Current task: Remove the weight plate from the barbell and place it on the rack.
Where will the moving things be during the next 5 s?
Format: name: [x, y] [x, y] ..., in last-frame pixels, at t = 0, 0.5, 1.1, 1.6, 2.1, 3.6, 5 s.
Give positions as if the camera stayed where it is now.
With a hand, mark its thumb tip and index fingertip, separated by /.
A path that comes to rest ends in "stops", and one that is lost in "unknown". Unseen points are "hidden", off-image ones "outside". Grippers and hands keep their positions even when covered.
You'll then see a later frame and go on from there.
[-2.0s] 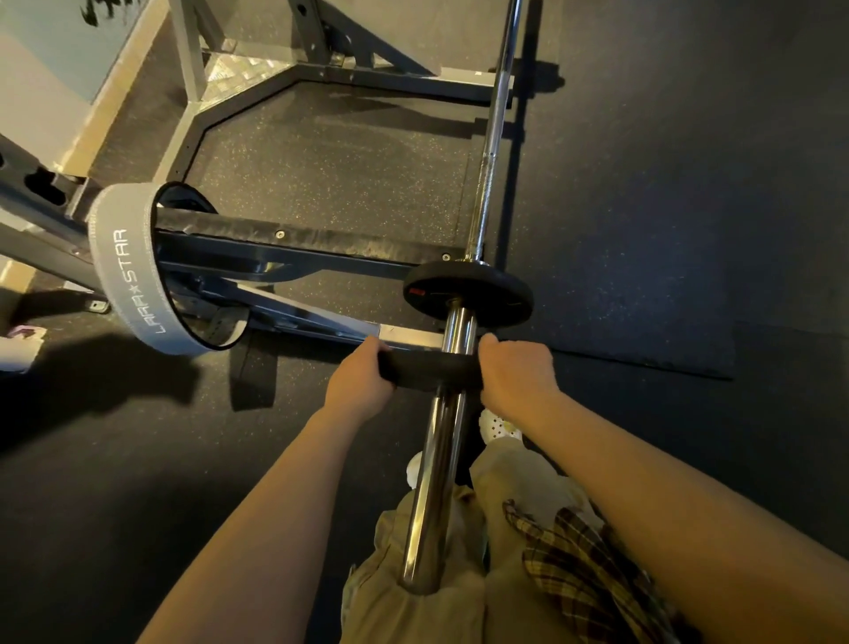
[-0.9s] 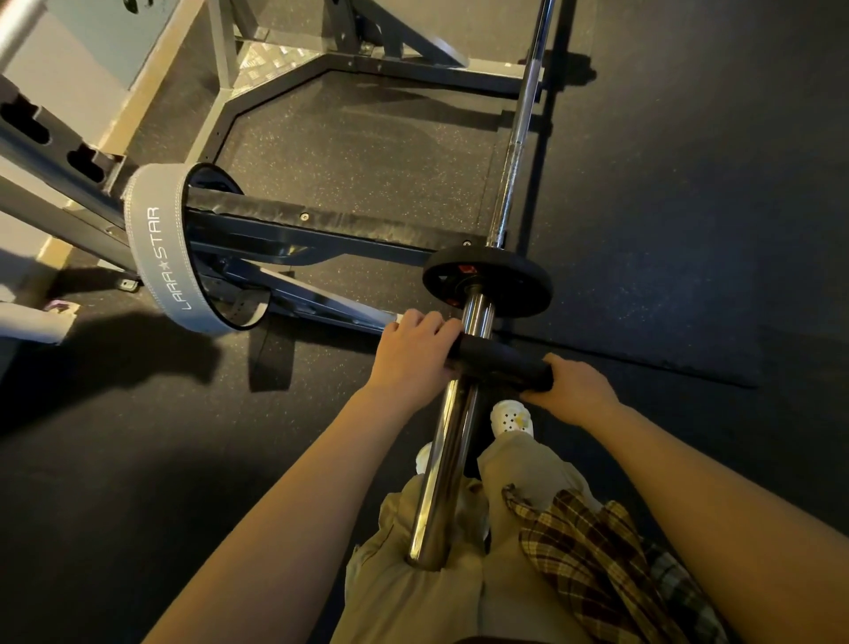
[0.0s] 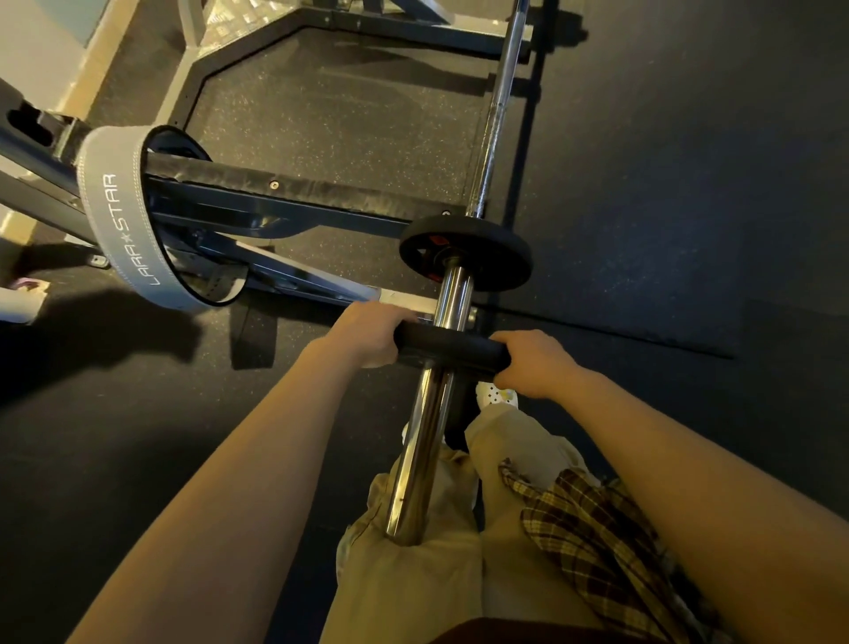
black weight plate: [451, 348] [453, 361] [441, 361] [444, 363] [436, 363] [412, 408] [420, 446]
left hand: [397, 346]/[417, 323] [403, 346]/[424, 329] [386, 354]/[411, 336] [389, 357]/[407, 341] [381, 367]/[399, 346] [384, 432]/[340, 376] [426, 492]/[396, 475]
right hand: [494, 379]/[481, 345] [491, 392]/[489, 364] [487, 395]/[477, 366] [490, 398]/[472, 358] [485, 390]/[465, 354] [467, 447]/[453, 410] [447, 476]/[410, 440]

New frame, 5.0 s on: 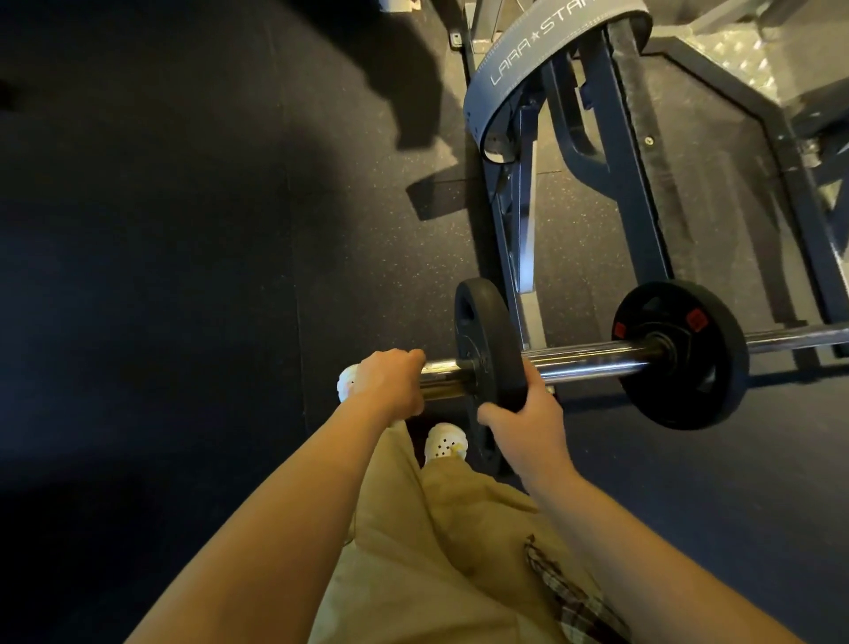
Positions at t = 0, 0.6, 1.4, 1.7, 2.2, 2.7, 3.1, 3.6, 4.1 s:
black weight plate: [491, 372] [480, 380] [447, 381] [449, 382] [444, 382] [430, 377] [427, 384] [411, 382] [402, 387]
left hand: [421, 397]/[423, 362] [423, 393]/[426, 362] [420, 393]/[424, 364] [423, 395]/[427, 361] [403, 400]/[394, 357] [393, 393]/[391, 365] [396, 390]/[393, 365] [398, 397]/[396, 363] [394, 388]/[391, 362]
right hand: [475, 409]/[490, 360] [454, 330]/[474, 317] [423, 345]/[438, 334] [413, 315]/[426, 315] [417, 319]/[433, 315] [402, 437]/[432, 354] [394, 337]/[411, 324] [382, 376]/[414, 315] [375, 378]/[399, 325]

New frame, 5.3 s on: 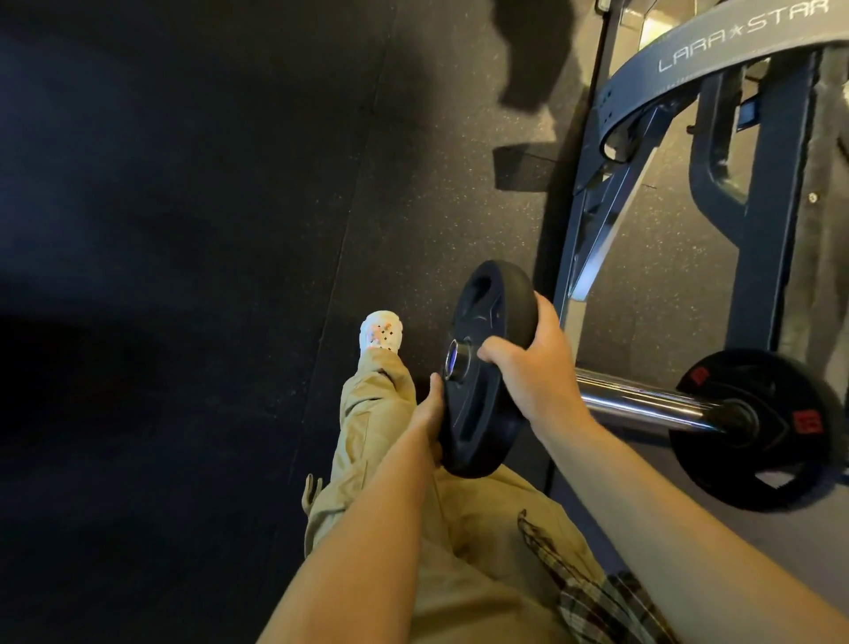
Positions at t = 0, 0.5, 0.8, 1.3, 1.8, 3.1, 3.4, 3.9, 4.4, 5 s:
black weight plate: [486, 369] [470, 364] [472, 368] [468, 366] [297, 260] outside outside outside outside outside
right hand: [473, 339]/[511, 287] [455, 283]/[503, 272] [468, 282]/[492, 286] [457, 344]/[487, 319] [283, 244]/[306, 211] outside outside outside outside outside

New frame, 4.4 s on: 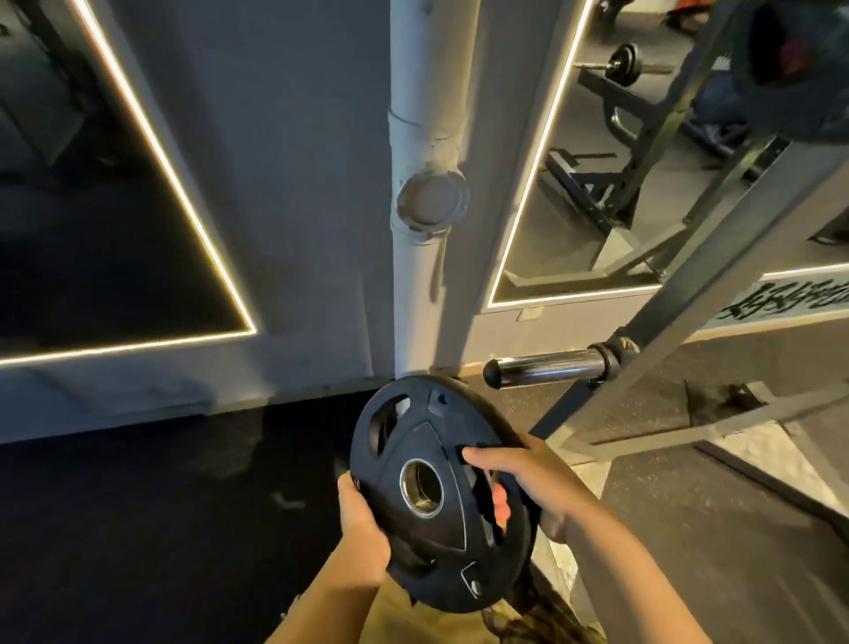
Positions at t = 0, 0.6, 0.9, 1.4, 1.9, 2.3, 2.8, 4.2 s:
black weight plate: [438, 491] [486, 399] [497, 382] [500, 384] [491, 345] [485, 344] [495, 350] [518, 363]
left hand: [360, 468]/[386, 466] [430, 380]/[452, 393] [444, 368]/[466, 387] [453, 360]/[440, 392] [480, 340]/[517, 365] [480, 335]/[520, 358] [490, 325]/[509, 365] [544, 307]/[527, 324]
right hand: [461, 456]/[469, 468] [503, 351]/[509, 368] [511, 330]/[519, 339] [512, 335]/[518, 342] [482, 341]/[500, 329] [478, 330]/[494, 326] [484, 351]/[506, 339] [524, 355]/[532, 350]

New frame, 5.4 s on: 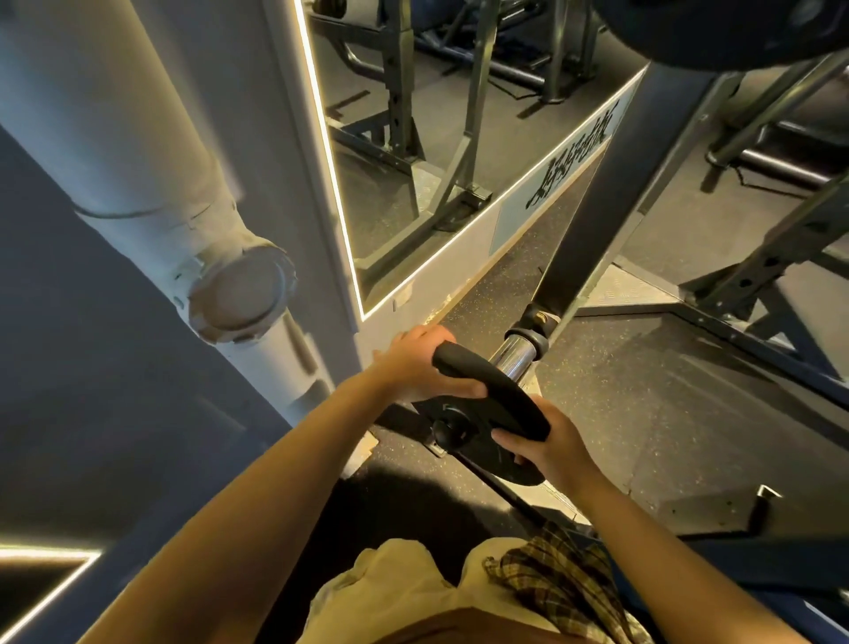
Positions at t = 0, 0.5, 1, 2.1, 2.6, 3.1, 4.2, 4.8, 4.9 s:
black weight plate: [480, 412] [472, 411] [481, 408] [493, 402] [501, 393] [506, 384] [519, 373] [520, 369] [521, 363]
left hand: [487, 385]/[469, 359] [426, 331]/[424, 349] [498, 351]/[474, 349] [504, 337]/[461, 307] [463, 321]/[446, 322] [487, 329]/[464, 313] [491, 299]/[477, 302] [532, 300]/[510, 287] [526, 293]/[500, 287]
right hand: [493, 431]/[502, 416] [455, 370]/[474, 368] [497, 422]/[508, 414] [548, 440]/[523, 426] [548, 406]/[533, 407] [556, 384]/[549, 392] [563, 365]/[553, 371] [576, 386]/[556, 389] [570, 374]/[552, 376]

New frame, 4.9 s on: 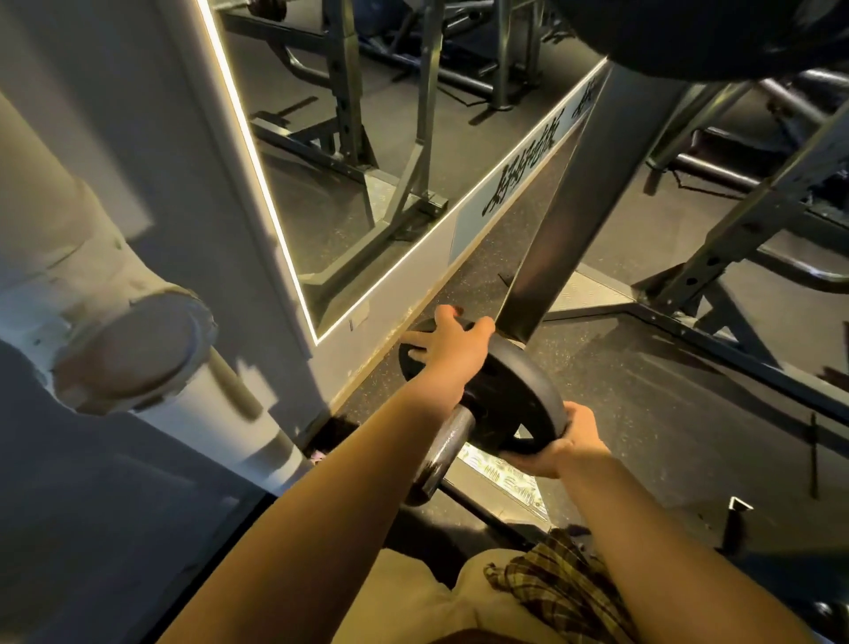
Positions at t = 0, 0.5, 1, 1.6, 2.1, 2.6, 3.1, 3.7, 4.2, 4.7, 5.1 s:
left hand: [486, 320]/[458, 313] [451, 301]/[427, 314] [494, 425]/[485, 379] outside outside outside outside outside outside outside outside
right hand: [538, 406]/[519, 406] [559, 372]/[547, 393] [562, 420]/[557, 431] outside outside unknown

